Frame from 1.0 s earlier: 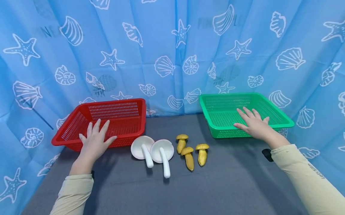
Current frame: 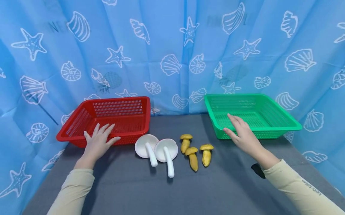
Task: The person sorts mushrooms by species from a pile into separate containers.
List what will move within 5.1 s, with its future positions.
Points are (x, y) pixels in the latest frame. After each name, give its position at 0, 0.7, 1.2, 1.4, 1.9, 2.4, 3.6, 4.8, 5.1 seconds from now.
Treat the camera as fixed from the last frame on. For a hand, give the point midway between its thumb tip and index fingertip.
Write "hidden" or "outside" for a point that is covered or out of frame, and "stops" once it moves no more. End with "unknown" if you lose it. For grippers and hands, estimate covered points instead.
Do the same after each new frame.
white mushroom with red cap: (168, 156) (168, 156) (168, 156) (168, 156) (168, 156) (170, 148) (151, 116) (134, 111) (134, 111)
right hand: (229, 122) (198, 135) (186, 144) (181, 149) (173, 159) (175, 153) (156, 120) (166, 130) (169, 139)

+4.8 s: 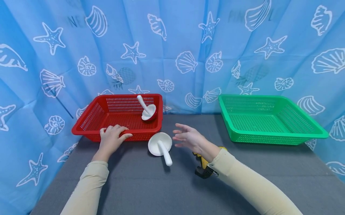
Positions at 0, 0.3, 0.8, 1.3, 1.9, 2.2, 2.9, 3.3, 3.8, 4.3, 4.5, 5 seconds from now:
white mushroom with red cap: (162, 147) (162, 147) (162, 147) (162, 147) (164, 147) (165, 144) (168, 137) (169, 130) (166, 123) (160, 117) (156, 115) (148, 112)
right hand: (179, 130) (182, 140) (177, 148) (171, 154) (173, 154) (174, 152) (178, 143) (179, 138) (176, 129) (169, 123) (166, 120) (159, 116)

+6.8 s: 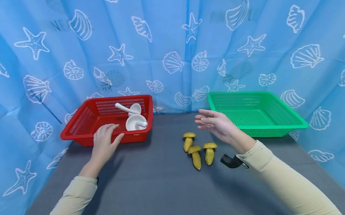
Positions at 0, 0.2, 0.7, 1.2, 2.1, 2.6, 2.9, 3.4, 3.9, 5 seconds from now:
yellow mushroom: (188, 141) (188, 141) (188, 141) (188, 141) (188, 141) (188, 141) (188, 141) (190, 141) (189, 137) (208, 116)
left hand: (124, 131) (128, 133) (144, 137) (158, 139) (178, 139) (187, 141) (189, 142) (191, 144) (191, 140) (210, 119)
right hand: (203, 115) (216, 114) (244, 114) (251, 122) (253, 127) stops

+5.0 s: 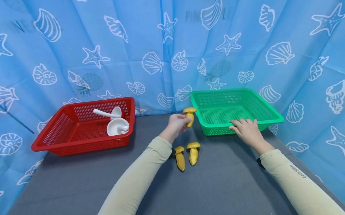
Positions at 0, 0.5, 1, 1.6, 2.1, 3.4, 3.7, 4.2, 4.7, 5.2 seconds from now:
yellow mushroom: (189, 116) (199, 112) (205, 109) (205, 119) stops
left hand: (192, 118) (202, 114) (208, 112) (207, 112) (193, 121) (180, 141) (176, 145) (175, 156) (178, 161) (181, 159)

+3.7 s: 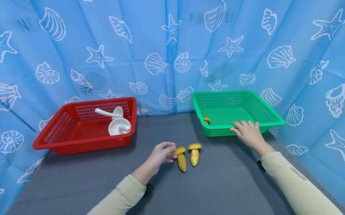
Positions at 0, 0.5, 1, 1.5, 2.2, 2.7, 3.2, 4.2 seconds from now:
yellow mushroom: (181, 158) (181, 158) (181, 158) (181, 157) (181, 155) (181, 147) (185, 133) (206, 114)
left hand: (179, 146) (177, 156) (180, 161) (183, 160) (183, 159) (183, 152) (187, 137) (208, 117)

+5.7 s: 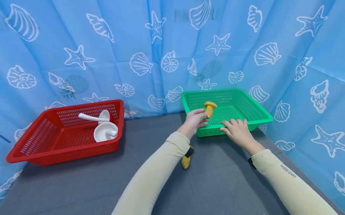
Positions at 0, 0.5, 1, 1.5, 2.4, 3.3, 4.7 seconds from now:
yellow mushroom: (210, 109) (216, 120) stops
yellow mushroom: (186, 160) (186, 160) (186, 160) (186, 160) (186, 160) (186, 156) (185, 140)
left hand: (209, 111) (205, 114) (190, 124) (182, 135) (184, 158) (188, 158) (186, 143)

